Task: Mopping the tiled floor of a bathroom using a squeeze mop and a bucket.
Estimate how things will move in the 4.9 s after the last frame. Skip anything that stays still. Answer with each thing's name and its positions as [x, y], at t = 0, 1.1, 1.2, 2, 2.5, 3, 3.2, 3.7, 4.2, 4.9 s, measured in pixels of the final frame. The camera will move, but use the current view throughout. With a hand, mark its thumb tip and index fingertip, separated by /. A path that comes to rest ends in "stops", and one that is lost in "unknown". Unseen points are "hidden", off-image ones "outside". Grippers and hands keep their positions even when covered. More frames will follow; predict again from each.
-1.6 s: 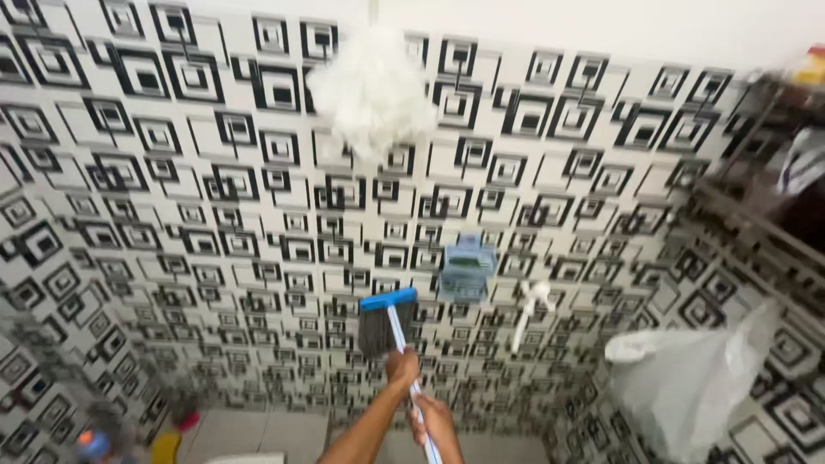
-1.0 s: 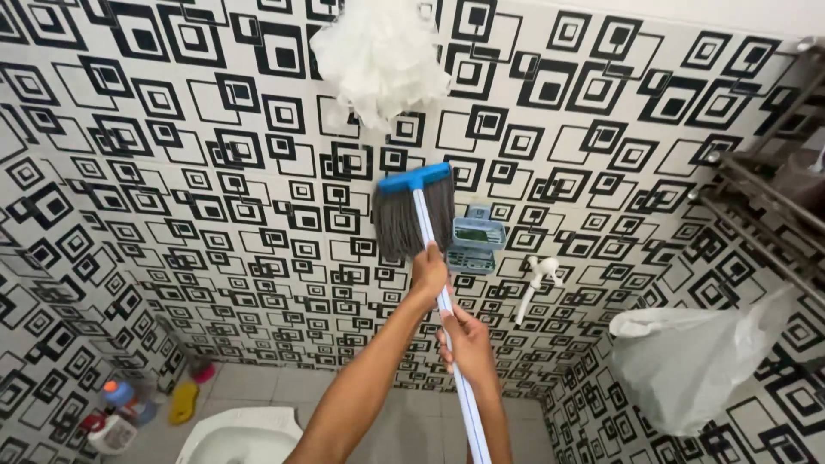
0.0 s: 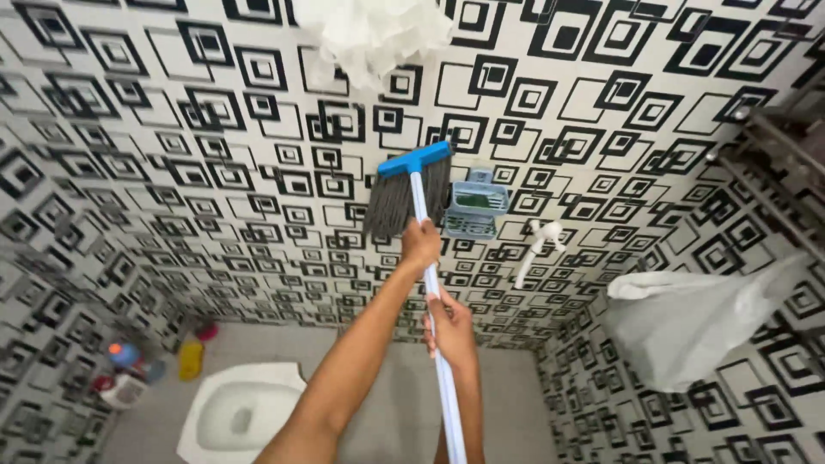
broom with blue head, grey bristles and white handle: [425, 238] [418, 262] [420, 258] [416, 228] [414, 260] [415, 225] [412, 224] [412, 253] [417, 260] [412, 262]
left hand: [427, 217]/[429, 234] [425, 246]/[423, 259] [427, 240]/[423, 250] [420, 207]/[426, 230] [416, 236]/[418, 253] [417, 196]/[419, 206] [414, 195]/[420, 200] [415, 232]/[418, 240] [415, 236]/[419, 243] [413, 240]/[414, 243]
right hand: [430, 297]/[424, 286] [424, 308]/[416, 311] [426, 306]/[417, 306] [421, 291]/[411, 283] [411, 293]/[418, 268] [414, 255]/[419, 227] [412, 253]/[417, 227] [413, 284]/[417, 262] [419, 286]/[420, 267] [413, 285]/[405, 281]

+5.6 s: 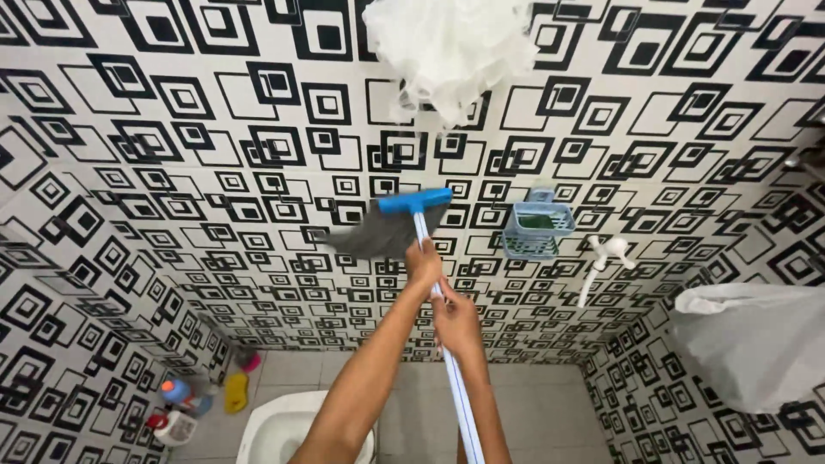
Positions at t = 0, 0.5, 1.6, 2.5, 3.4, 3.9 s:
broom with blue head, grey bristles and white handle: [429, 264] [434, 268] [454, 268] [509, 218] [468, 273] [438, 293]
left hand: [429, 237]/[435, 245] [433, 237]/[437, 247] [453, 248]/[458, 255] [513, 183]/[513, 182] [472, 248]/[469, 246] [440, 272]/[441, 279]
right hand: [434, 297]/[435, 276] [436, 291]/[439, 272] [457, 304]/[460, 283] [517, 246]/[518, 226] [477, 292]/[475, 280] [448, 319]/[446, 305]

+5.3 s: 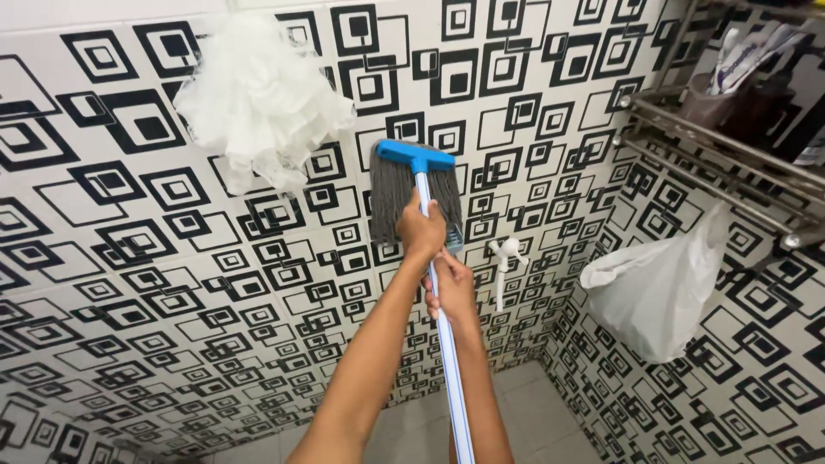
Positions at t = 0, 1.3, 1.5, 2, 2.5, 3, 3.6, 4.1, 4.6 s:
broom with blue head, grey bristles and white handle: [429, 235] [339, 275] [313, 287] [351, 308] [573, 257] [590, 236] [574, 246] [557, 277] [560, 254]
left hand: [434, 201]/[426, 189] [337, 241]/[336, 234] [310, 252]/[309, 245] [346, 286]/[353, 280] [567, 237]/[569, 224] [581, 216]/[582, 225] [563, 215]/[569, 237] [542, 254]/[547, 275] [545, 232]/[553, 254]
right hand: [437, 255]/[426, 241] [345, 295]/[340, 275] [317, 303]/[316, 280] [362, 344]/[360, 315] [597, 332]/[592, 299] [620, 262]/[607, 247] [596, 266]/[584, 256] [584, 297]/[573, 291] [584, 275]/[572, 264]

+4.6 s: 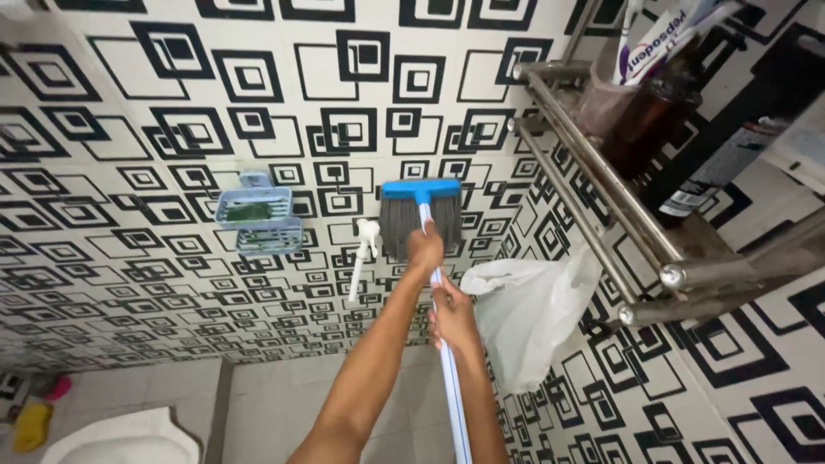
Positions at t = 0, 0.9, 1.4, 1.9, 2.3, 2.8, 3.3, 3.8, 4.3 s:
broom with blue head, grey bristles and white handle: [431, 251] [413, 266] [409, 264] [404, 283] [415, 247] [390, 326] [327, 364] [343, 261] [338, 255]
left hand: [430, 219]/[437, 246] [413, 241]/[419, 251] [409, 243]/[411, 252] [407, 262]/[408, 271] [418, 226]/[417, 233] [391, 298]/[396, 314] [322, 340]/[337, 357] [340, 227]/[357, 247] [338, 231]/[354, 258]
right hand: [433, 286]/[431, 269] [423, 286]/[413, 287] [415, 292]/[404, 288] [412, 301]/[401, 306] [421, 276]/[408, 277] [396, 346]/[390, 356] [338, 408]/[331, 391] [348, 297]/[346, 274] [344, 293]/[341, 281]

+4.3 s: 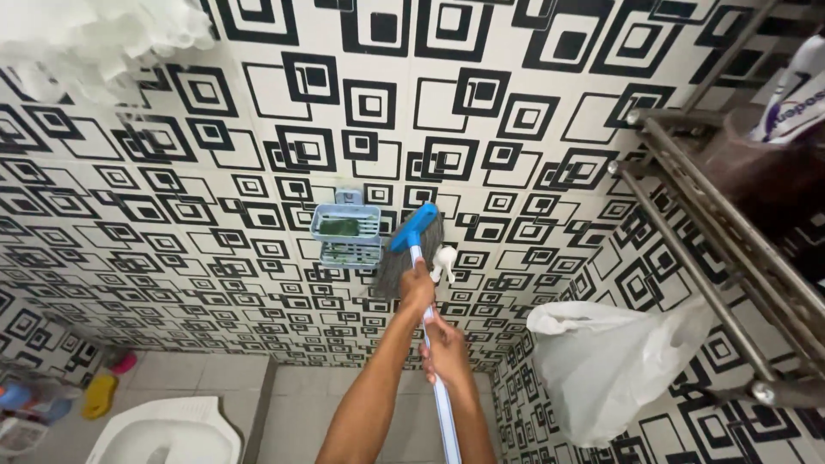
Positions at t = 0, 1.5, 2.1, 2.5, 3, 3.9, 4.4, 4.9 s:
broom with blue head, grey bristles and white handle: [421, 281] [433, 275] [418, 307] [415, 305] [412, 297] [398, 316] [328, 316] [332, 308]
left hand: [420, 256]/[432, 285] [429, 240]/[441, 270] [410, 274]/[420, 297] [411, 272]/[423, 298] [406, 259]/[418, 286] [395, 279]/[400, 300] [321, 282]/[329, 303] [325, 273]/[340, 291]
right hand: [429, 321]/[424, 307] [435, 309]/[430, 293] [418, 336]/[419, 315] [418, 326]/[412, 317] [413, 318]/[408, 305] [392, 325]/[387, 319] [324, 331]/[321, 322] [327, 321]/[328, 312]

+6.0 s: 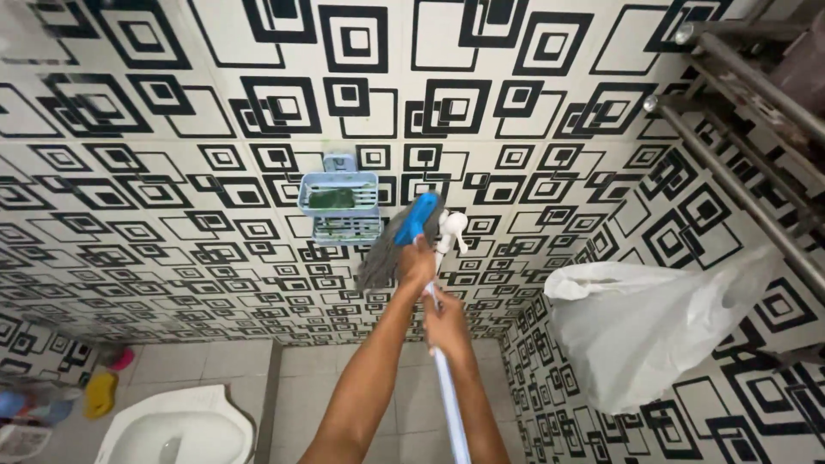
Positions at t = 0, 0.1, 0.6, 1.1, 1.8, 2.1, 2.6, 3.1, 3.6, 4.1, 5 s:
broom with blue head, grey bristles and white handle: [427, 273] [421, 281] [421, 316] [469, 228] [419, 323] [444, 315] [506, 296] [450, 303] [425, 330] [514, 374] [453, 461]
left hand: [421, 233]/[424, 256] [415, 243]/[420, 265] [414, 276]/[422, 293] [470, 187]/[470, 209] [405, 288]/[418, 301] [433, 293]/[443, 299] [500, 274]/[506, 292] [445, 285]/[455, 304] [414, 291]/[426, 305] [531, 357]/[532, 361] [460, 425]/[462, 429]
right hand: [425, 293]/[420, 280] [417, 298]/[413, 287] [422, 335]/[414, 326] [473, 249]/[463, 246] [433, 358]/[424, 348] [451, 335]/[444, 339] [513, 322]/[504, 326] [460, 334]/[452, 340] [443, 419]/[437, 401] outside/[526, 457] outside

